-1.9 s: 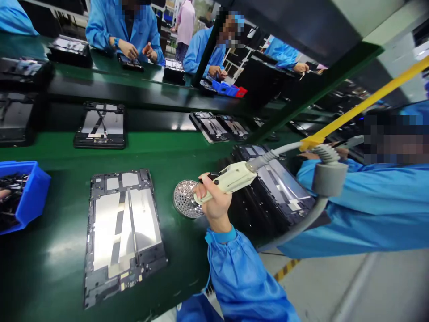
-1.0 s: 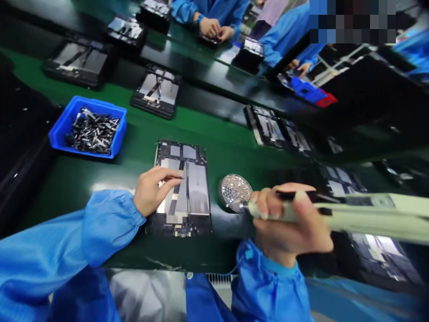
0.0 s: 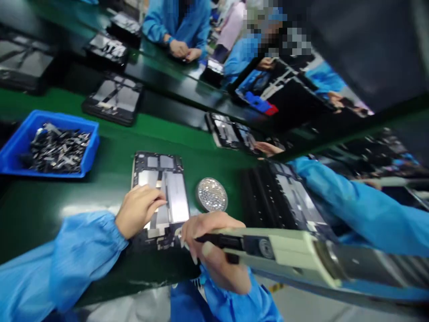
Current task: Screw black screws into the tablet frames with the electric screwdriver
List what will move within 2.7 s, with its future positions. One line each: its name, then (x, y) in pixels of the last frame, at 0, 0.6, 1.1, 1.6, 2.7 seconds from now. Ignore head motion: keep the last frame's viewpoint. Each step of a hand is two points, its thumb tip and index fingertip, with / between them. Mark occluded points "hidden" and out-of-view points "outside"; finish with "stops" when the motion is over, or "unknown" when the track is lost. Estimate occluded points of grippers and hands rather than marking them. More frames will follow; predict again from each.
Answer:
cream electric screwdriver: (275, 250) (267, 185) (259, 181) (280, 183) (153, 115)
small metal bracket: (165, 199) (149, 154) (139, 144) (142, 152) (141, 155)
left hand: (166, 197)/(164, 202) (148, 151)/(142, 149) (138, 144)/(132, 144) (141, 148)/(138, 152) (137, 156)/(139, 160)
right hand: (202, 243)/(195, 230) (237, 173)/(234, 190) (231, 171)/(230, 189) (247, 169)/(240, 175) (121, 116)/(133, 132)

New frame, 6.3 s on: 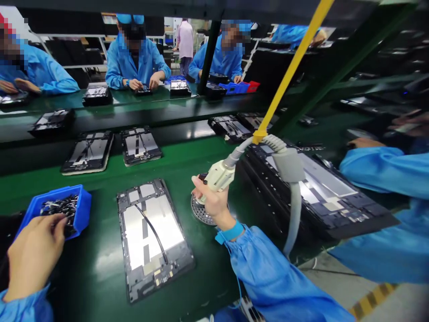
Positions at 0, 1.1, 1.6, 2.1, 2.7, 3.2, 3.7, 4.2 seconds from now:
cream electric screwdriver: (219, 177) (173, 268) (181, 267) (236, 199) (222, 179) (221, 182) (196, 176) (163, 170)
small metal bracket: hidden (66, 209) (76, 194) (162, 232) (130, 207) (121, 196) (125, 193) (128, 195)
left hand: (71, 220)/(71, 220) (56, 214)/(57, 226) (93, 214)/(100, 216) (161, 232)/(161, 233) (129, 209)/(126, 204) (121, 194)/(112, 186) (123, 193)/(123, 194) (126, 195)/(126, 197)
right hand: (192, 178)/(198, 185) (151, 285)/(148, 274) (149, 286)/(156, 278) (191, 205)/(191, 203) (194, 180)/(203, 195) (194, 180)/(203, 194) unknown

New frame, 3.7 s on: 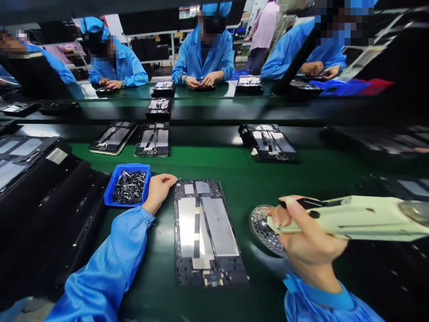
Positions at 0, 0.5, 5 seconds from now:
cream electric screwdriver: (291, 190) (256, 171) (332, 218)
left hand: (176, 179)/(176, 180) (178, 182)/(178, 183) (134, 182)/(129, 183)

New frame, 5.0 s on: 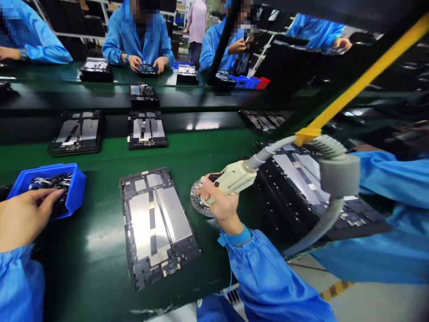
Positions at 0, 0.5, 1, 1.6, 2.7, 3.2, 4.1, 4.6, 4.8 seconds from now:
cream electric screwdriver: (231, 180) (232, 181) (232, 182) (205, 274) (270, 293) (247, 181) (209, 166) (179, 154) (144, 147)
small metal bracket: hidden (50, 185) (80, 189) (128, 201) (183, 227) (129, 178) (126, 173) (129, 180) (133, 181)
left hand: (62, 191)/(55, 195) (44, 188)/(40, 184) (67, 191)/(67, 177) (125, 204)/(126, 203) (177, 228)/(179, 229) (128, 178)/(127, 180) (122, 175)/(121, 177) (127, 181)/(128, 185) (128, 181)/(130, 185)

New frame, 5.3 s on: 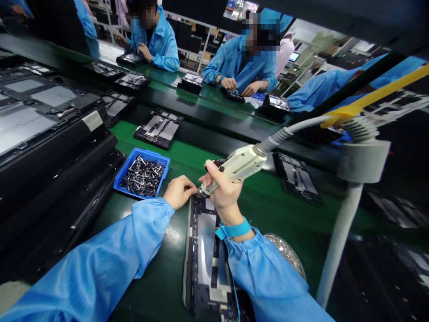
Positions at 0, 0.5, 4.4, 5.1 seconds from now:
cream electric screwdriver: (239, 165) (228, 164) (399, 290) outside
left hand: (193, 191)/(195, 193) (193, 190)/(194, 193) (147, 162)/(145, 156) (222, 228)/(222, 226)
right hand: (205, 162)/(209, 174) (198, 163)/(204, 180) (332, 254)/(322, 257) (267, 305)/(253, 296)

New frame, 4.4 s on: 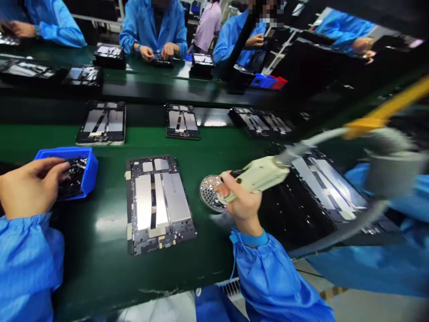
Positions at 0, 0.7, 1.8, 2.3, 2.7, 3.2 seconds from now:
cream electric screwdriver: (259, 176) (191, 232) (269, 177) (265, 176) (264, 176) (208, 142)
small metal bracket: hidden (156, 191) (144, 167) (132, 157) (130, 158) (138, 163)
left hand: (65, 165)/(62, 160) (157, 193)/(157, 192) (147, 166)/(140, 165) (131, 161)/(129, 158) (128, 157)/(125, 157) (133, 163)/(136, 164)
right hand: (225, 173)/(227, 178) (161, 235)/(160, 234) (231, 170)/(232, 182) (228, 171)/(231, 181) (234, 171)/(234, 178) (165, 144)/(171, 150)

